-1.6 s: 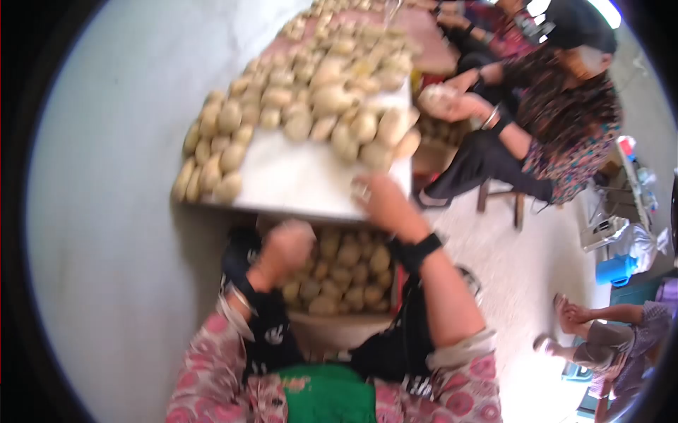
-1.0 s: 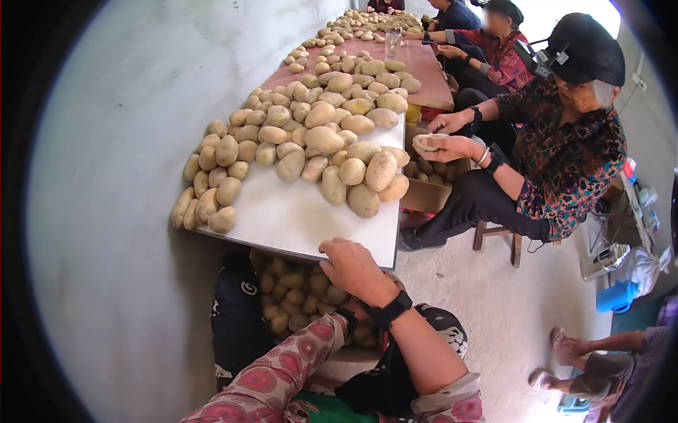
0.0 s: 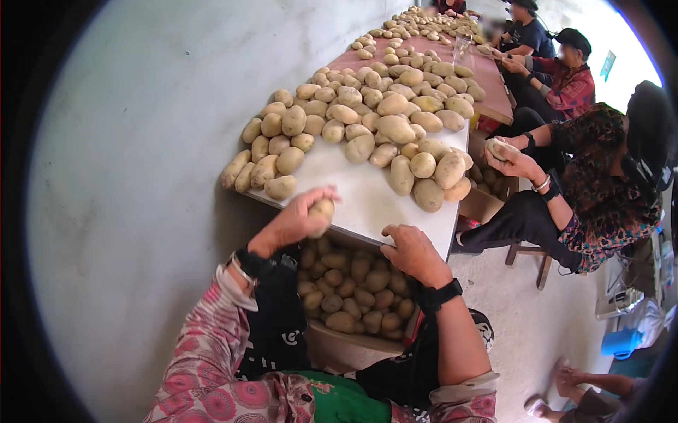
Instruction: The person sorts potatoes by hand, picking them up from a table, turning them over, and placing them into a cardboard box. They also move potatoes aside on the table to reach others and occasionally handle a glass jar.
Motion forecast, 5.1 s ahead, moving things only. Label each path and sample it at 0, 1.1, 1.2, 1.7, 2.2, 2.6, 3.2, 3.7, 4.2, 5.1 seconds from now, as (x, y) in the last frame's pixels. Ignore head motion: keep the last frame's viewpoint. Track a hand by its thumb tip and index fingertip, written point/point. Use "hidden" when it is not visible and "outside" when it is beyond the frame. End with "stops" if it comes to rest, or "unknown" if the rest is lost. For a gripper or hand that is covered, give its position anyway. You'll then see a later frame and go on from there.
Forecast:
pale oval potato: (321, 210) (315, 154) stops
greyish speckled potato: hidden hidden hidden hidden (326, 313) (292, 253) (298, 190) (302, 185) stops
left hand: (326, 223)/(339, 201) (271, 171)/(260, 150) (256, 178)/(244, 159) (257, 251)/(254, 244) (261, 254)/(255, 239) (268, 258)/(268, 253) (268, 257)/(268, 252) (267, 256)/(268, 249) (247, 240)/(240, 222) (233, 180)/(230, 164)
right hand: (384, 247)/(388, 237) (379, 229)/(386, 231) (373, 243)/(381, 248) (329, 312)/(329, 297) (325, 321)/(330, 304) (288, 268)/(295, 244) (300, 209)/(303, 181) (318, 238)/(324, 231) (351, 321)/(358, 320) (325, 310)/(336, 292)

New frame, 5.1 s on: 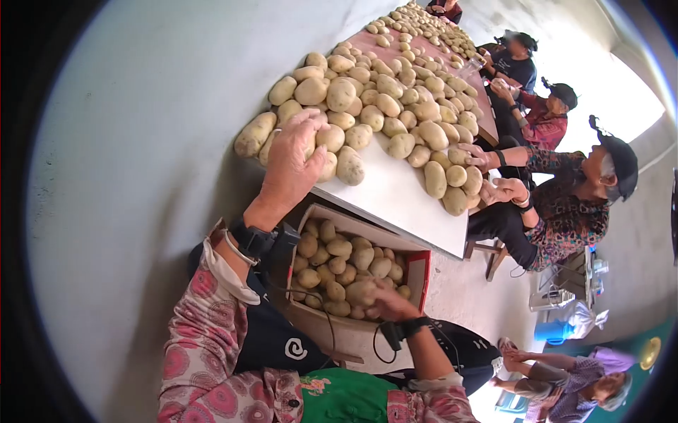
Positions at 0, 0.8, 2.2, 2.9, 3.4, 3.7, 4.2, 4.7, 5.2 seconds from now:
tan oval potato: (362, 293) (376, 155) (379, 149) stops
left hand: (320, 149)/(324, 128) (303, 149)/(302, 136) (306, 207)/(318, 172) (310, 204)/(316, 180) (315, 213)/(320, 188) (316, 216)/(325, 190) (311, 217)/(319, 191) (308, 216)/(315, 191) (313, 213)/(320, 189)
right hand: (365, 298)/(363, 280) (372, 173)/(383, 158) (320, 278)/(319, 267) (336, 269)/(339, 262) (324, 281)/(333, 257) (323, 288)/(332, 260) (332, 302)/(329, 281) (350, 303)/(354, 294) (366, 296)/(363, 289)

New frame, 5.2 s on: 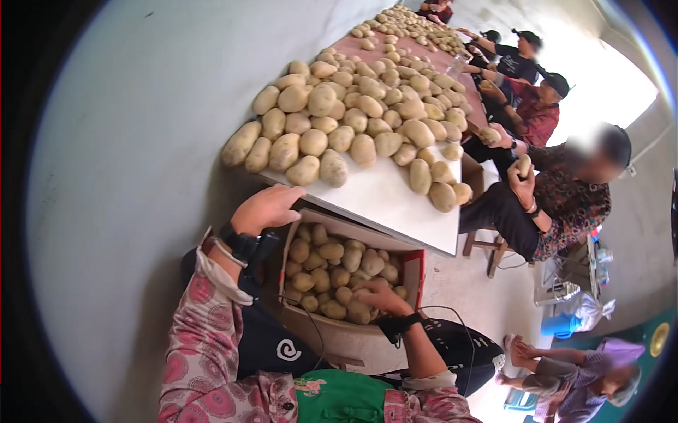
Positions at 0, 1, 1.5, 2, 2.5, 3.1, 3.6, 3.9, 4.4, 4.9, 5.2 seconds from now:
small yellowish potato: (362, 291) (360, 177) stops
brownish oval potato: hidden hidden hidden (331, 309) (341, 311) (413, 207) (389, 178) (393, 176) (388, 172) stops
left hand: (296, 217)/(302, 193) (294, 217)/(299, 195) (290, 217)/(299, 192) (294, 220)/(301, 196) (299, 212)/(306, 190) (346, 184)/(352, 169) (363, 201)/(371, 187) (371, 220)/(376, 206) (349, 267)/(348, 253) (323, 282)/(313, 259) (353, 277)/(351, 255)
right hand: (358, 299)/(355, 292) (363, 195)/(375, 189) (361, 286)/(363, 286) (347, 317)/(351, 312) (346, 314)/(342, 302) (417, 214)/(416, 194) (390, 190)/(401, 169) (390, 187)/(407, 180) (486, 208)/(509, 179) (533, 257)/(521, 241) (436, 279)/(426, 262)

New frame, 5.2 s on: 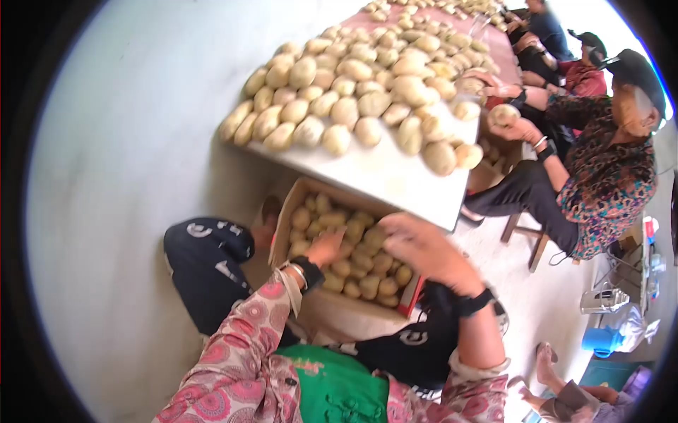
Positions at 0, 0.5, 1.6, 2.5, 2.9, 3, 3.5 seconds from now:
left hand: (345, 248)/(346, 225) (357, 232)/(357, 228) (369, 173)/(363, 143) (358, 178)/(352, 146) (391, 217)/(384, 201) (427, 251)/(409, 247) (418, 258)/(439, 183)
right hand: (385, 251)/(379, 228) (364, 280)/(355, 256) (404, 199)/(409, 181) (369, 210)/(373, 180) (388, 206)/(399, 203) (388, 205)/(396, 203) (470, 196)/(407, 183)

